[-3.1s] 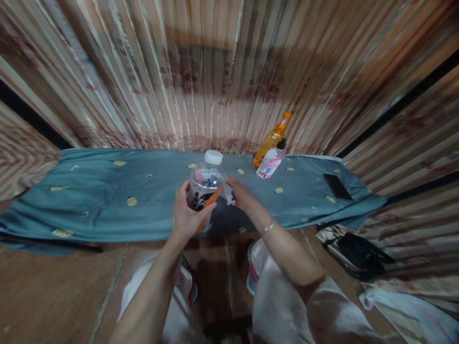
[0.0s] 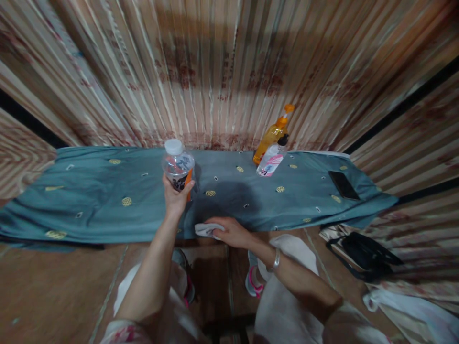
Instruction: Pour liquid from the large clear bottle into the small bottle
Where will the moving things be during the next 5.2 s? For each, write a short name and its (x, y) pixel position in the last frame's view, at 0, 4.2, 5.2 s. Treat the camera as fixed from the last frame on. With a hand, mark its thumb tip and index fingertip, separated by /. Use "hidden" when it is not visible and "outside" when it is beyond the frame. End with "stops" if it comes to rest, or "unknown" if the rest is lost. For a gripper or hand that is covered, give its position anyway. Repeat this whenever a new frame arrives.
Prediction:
crumpled white tissue: (208, 229) (241, 203) (241, 203)
black smartphone: (344, 184) (224, 244) (227, 246)
left hand: (194, 181)/(170, 168) (207, 230)/(217, 229) (212, 236)/(218, 234)
right hand: (214, 230)/(202, 224) (245, 234)/(242, 234) (225, 268)/(223, 247)

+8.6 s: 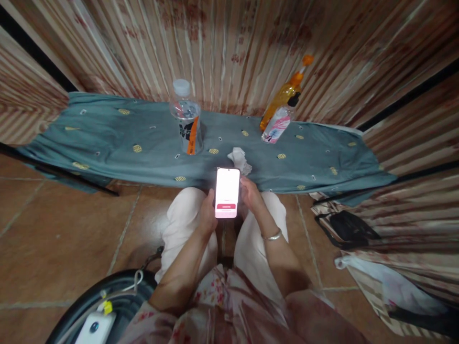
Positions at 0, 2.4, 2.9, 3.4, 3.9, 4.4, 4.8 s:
left hand: (212, 188)/(223, 191) (209, 185)/(221, 188) (209, 186)/(221, 188) (208, 185)/(218, 186) (206, 183)/(216, 187) (206, 182)/(216, 184) (206, 182)/(217, 183)
right hand: (238, 179)/(233, 177) (230, 195)/(230, 199) (231, 194)/(229, 197) (231, 197)/(229, 199) (228, 207)/(226, 207) (229, 211)/(227, 212) (227, 211)/(229, 213)

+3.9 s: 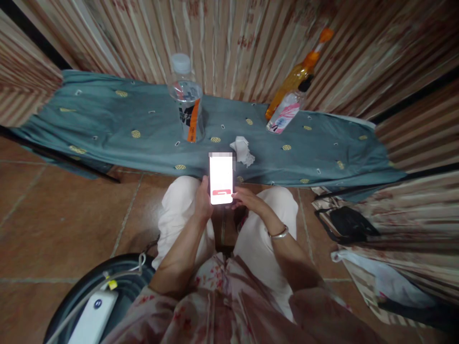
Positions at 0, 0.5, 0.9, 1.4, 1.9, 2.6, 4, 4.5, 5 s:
right hand: (227, 197)/(226, 197) (228, 202)/(226, 202) (226, 201)/(228, 203) (226, 200)/(229, 203) (225, 199)/(229, 203) (225, 198)/(229, 202) (231, 184)/(235, 189) (225, 185)/(226, 183) (219, 186)/(223, 179)

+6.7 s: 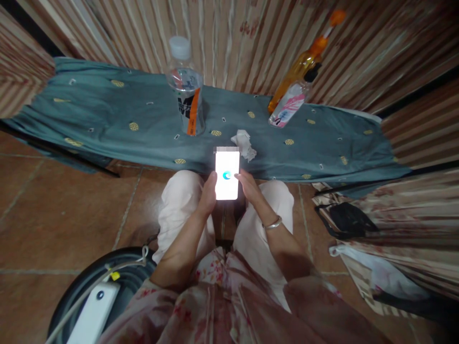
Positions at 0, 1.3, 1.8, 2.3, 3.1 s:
right hand: (232, 173)/(225, 172) (226, 184)/(229, 189) (233, 178)/(234, 184) (238, 168)/(232, 167) (234, 169)/(234, 174)

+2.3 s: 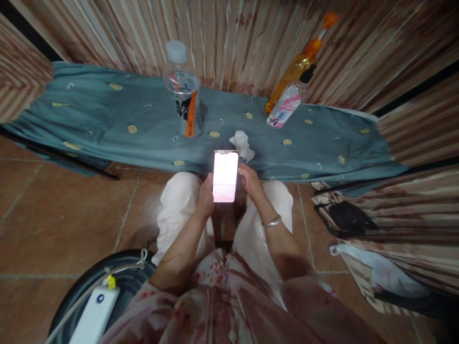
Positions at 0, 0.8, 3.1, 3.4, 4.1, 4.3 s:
right hand: (236, 169)/(231, 168) (233, 170)/(233, 175) (229, 179)/(231, 184) (230, 182)/(232, 186) (230, 184)/(230, 188) (230, 184)/(229, 188)

